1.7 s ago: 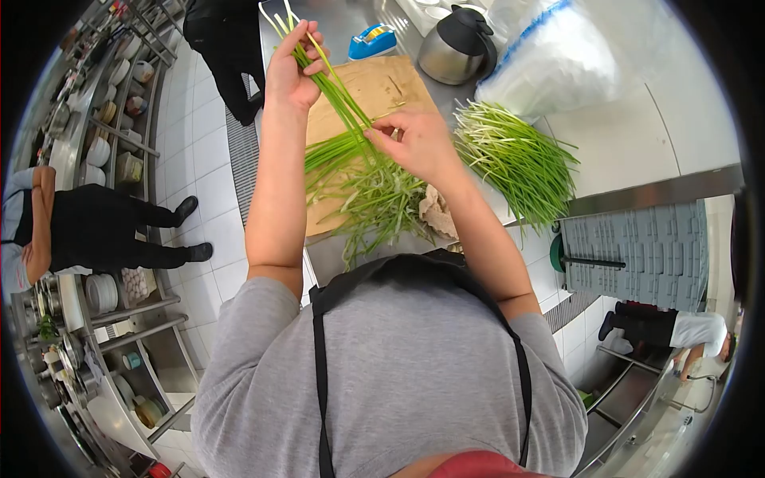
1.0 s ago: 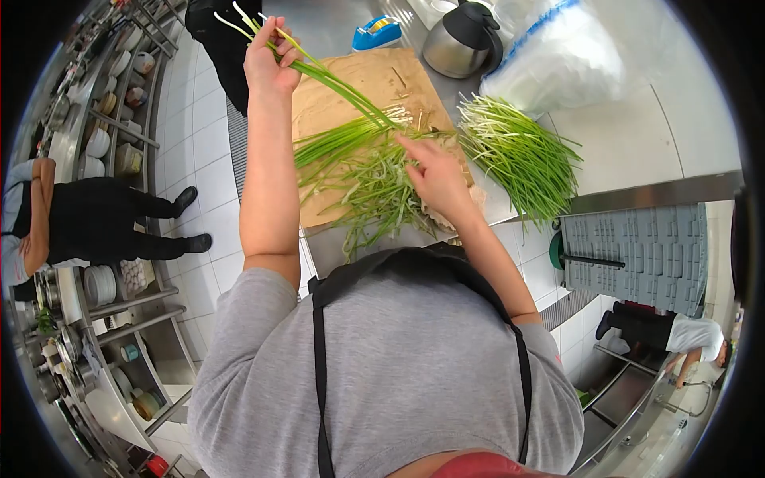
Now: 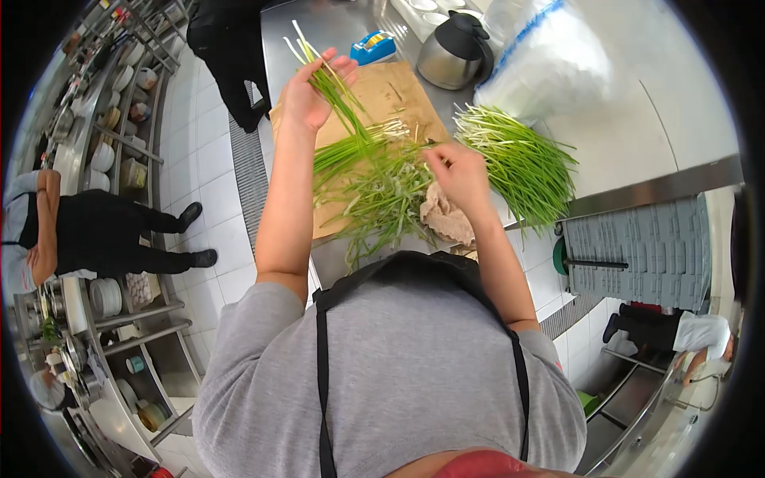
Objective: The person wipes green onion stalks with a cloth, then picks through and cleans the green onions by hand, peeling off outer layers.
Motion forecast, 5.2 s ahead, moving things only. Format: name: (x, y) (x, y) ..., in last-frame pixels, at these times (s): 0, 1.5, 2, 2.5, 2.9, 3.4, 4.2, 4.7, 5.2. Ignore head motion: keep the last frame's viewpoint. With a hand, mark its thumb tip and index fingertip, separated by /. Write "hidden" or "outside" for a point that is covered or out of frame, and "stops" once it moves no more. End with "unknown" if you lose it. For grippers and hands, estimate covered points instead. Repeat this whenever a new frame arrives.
left hand: (318, 59)/(333, 51) (392, 153)/(395, 147) (375, 148)/(371, 140) (371, 135)/(368, 125) (377, 138)/(375, 129) (382, 118)/(382, 111) (492, 119)/(490, 120) (448, 145)/(445, 143) (445, 218)/(446, 212)
right hand: (427, 158)/(429, 152) (467, 158)/(461, 141) (488, 155)/(486, 145) (498, 119)/(499, 116) (509, 111)/(507, 113) (505, 133)/(506, 128) (509, 129)/(510, 127) (534, 125)/(537, 123) (462, 225)/(463, 210)

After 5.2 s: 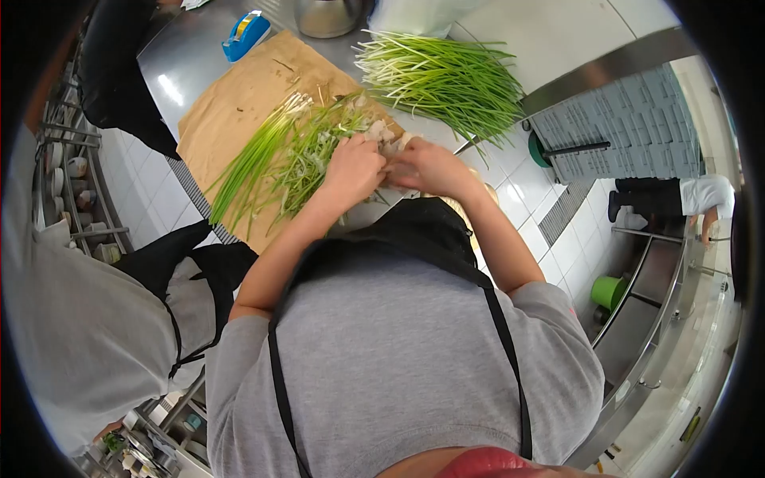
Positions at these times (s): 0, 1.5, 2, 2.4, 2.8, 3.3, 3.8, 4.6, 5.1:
crumpled beige cloth: (388, 149) (377, 163) stops
left hand: (380, 173)/(380, 166) (253, 139)/(250, 139) (275, 144)/(274, 134) (315, 140)/(316, 143) (315, 150)/(315, 151) (311, 145)/(313, 145) (305, 155)/(308, 158) (304, 142)/(315, 144) (304, 148)/(311, 154)
right hand: (402, 173)/(397, 157) (388, 122)/(390, 116) (362, 135)/(364, 130) (326, 132)/(324, 132) (363, 79)/(358, 80) (326, 126)/(326, 127) (369, 75)/(374, 77) (320, 122)/(319, 125) (350, 81)/(354, 86)

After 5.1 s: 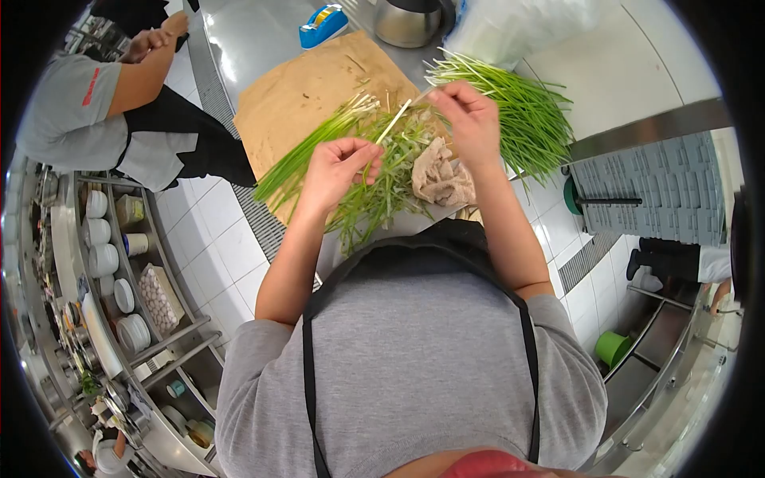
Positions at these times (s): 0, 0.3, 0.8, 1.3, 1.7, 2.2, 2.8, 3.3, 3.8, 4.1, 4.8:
short thin green onion: (377, 145) (346, 135) (358, 125) (382, 110) (436, 114) (479, 101) hidden hidden hidden hidden hidden
left hand: (375, 146)/(379, 154) (339, 138)/(352, 146) (347, 127)/(364, 132) (370, 112)/(387, 115) (400, 135)/(410, 142) (405, 160)/(407, 154) (384, 167)/(383, 156) (371, 131)/(373, 120) (391, 159)/(389, 149) (380, 156)/(379, 149) (409, 185)/(414, 165)
right hand: (433, 95)/(435, 100) (428, 118)/(428, 121) (384, 139)/(383, 138) (400, 98)/(400, 89) (449, 91)/(444, 82) (492, 85)/(491, 76) (501, 71)/(503, 69) (429, 147)/(414, 141) (415, 166)/(399, 157) (437, 149)/(425, 135) (424, 185)/(426, 167)

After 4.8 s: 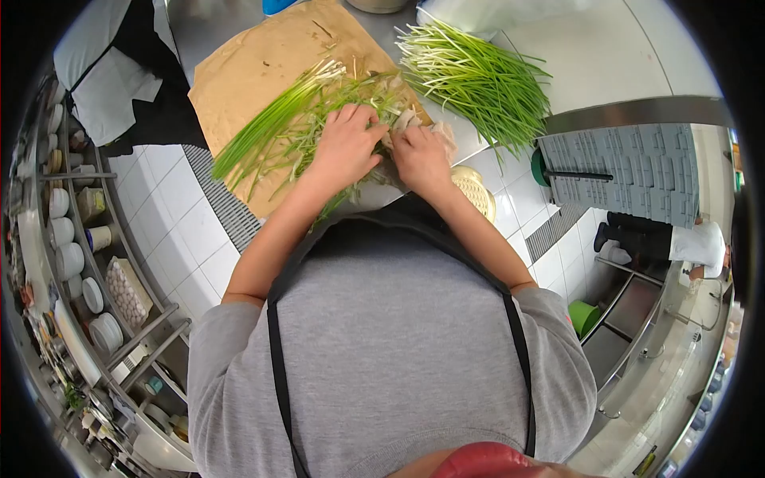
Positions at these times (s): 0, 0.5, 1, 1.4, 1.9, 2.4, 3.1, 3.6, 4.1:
long slender green onion: hidden hidden hidden (488, 46) (455, 29) (454, 29) (511, 37) (553, 48) hidden
left hand: (377, 155)/(382, 133) (361, 142)/(365, 133) (358, 133)/(354, 123) (360, 133)/(357, 124) (442, 26)/(440, 29) (431, 19)/(438, 19) (310, 51)/(315, 42) (312, 67)/(318, 60) (260, 74)/(260, 73)
right hand: (393, 155)/(395, 136) (458, 113)/(454, 107) (493, 70)/(489, 63) (477, 46)/(477, 44) (469, 31)/(468, 32) (452, 43)/(445, 31) (434, 110)/(436, 110) (535, 36)/(535, 26) (434, 86)/(434, 80)

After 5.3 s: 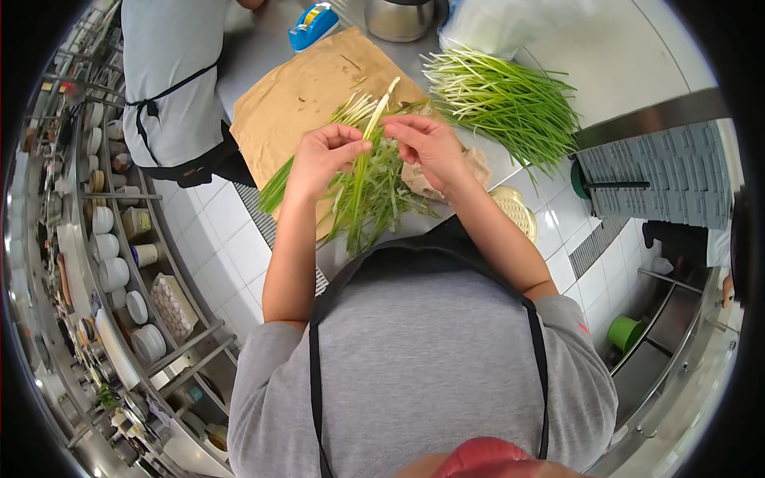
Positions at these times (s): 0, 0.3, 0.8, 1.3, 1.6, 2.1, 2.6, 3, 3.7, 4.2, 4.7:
pair of green onion stalks: (365, 146) (374, 150) (365, 159) (323, 165) (312, 168) (319, 164) (315, 159) (304, 140) (318, 151) (324, 144) (338, 133)
left hand: (365, 142)/(361, 140) (371, 143)/(370, 143) (373, 149)/(373, 152) (329, 148)/(332, 147) (333, 147)/(336, 149) (357, 155)/(354, 159) (346, 150)/(346, 145) (329, 131)/(323, 132) (357, 143)/(359, 142) (365, 133)/(363, 131) (370, 126)/(365, 121)
right hand: (390, 129)/(384, 128) (388, 128)/(384, 131) (414, 110)/(414, 111) (382, 127)/(386, 122) (385, 126)/(372, 120) (377, 141)/(375, 137) (405, 127)/(408, 121) (402, 133)/(403, 129) (378, 122)/(374, 125) (377, 129)/(374, 130) (383, 129)/(385, 131)

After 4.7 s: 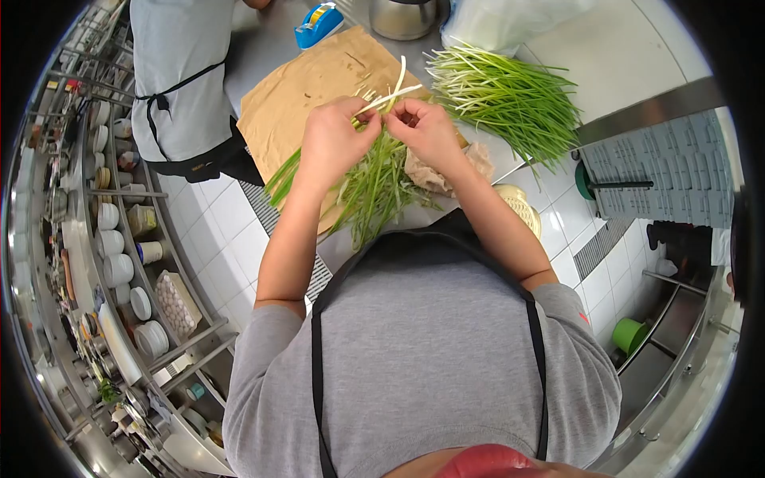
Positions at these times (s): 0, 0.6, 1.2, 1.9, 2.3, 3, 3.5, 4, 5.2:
pair of green onion stalks: (343, 123) (280, 88) (341, 134) (326, 136) (331, 135) (330, 123) (323, 108) (263, 86) (302, 113)
green onion with curved white end: (390, 110) (394, 135) (389, 112) (363, 114) (370, 114) (364, 98) (359, 95) (310, 94) (331, 89)
left hand: (375, 117)/(369, 112) (311, 69)/(302, 68) (382, 128)/(380, 131) (361, 128)/(363, 133) (367, 126)/(370, 132) (358, 112)/(364, 115) (355, 90)/(360, 88) (286, 63)/(294, 63) (333, 95)/(337, 96)
right hand: (387, 120)/(388, 122) (394, 140)/(396, 141) (392, 113)/(389, 115) (448, 58)/(445, 64) (389, 96)/(381, 92) (362, 120)/(362, 123) (356, 123)/(351, 122) (373, 168)/(373, 150) (406, 109)/(405, 99)

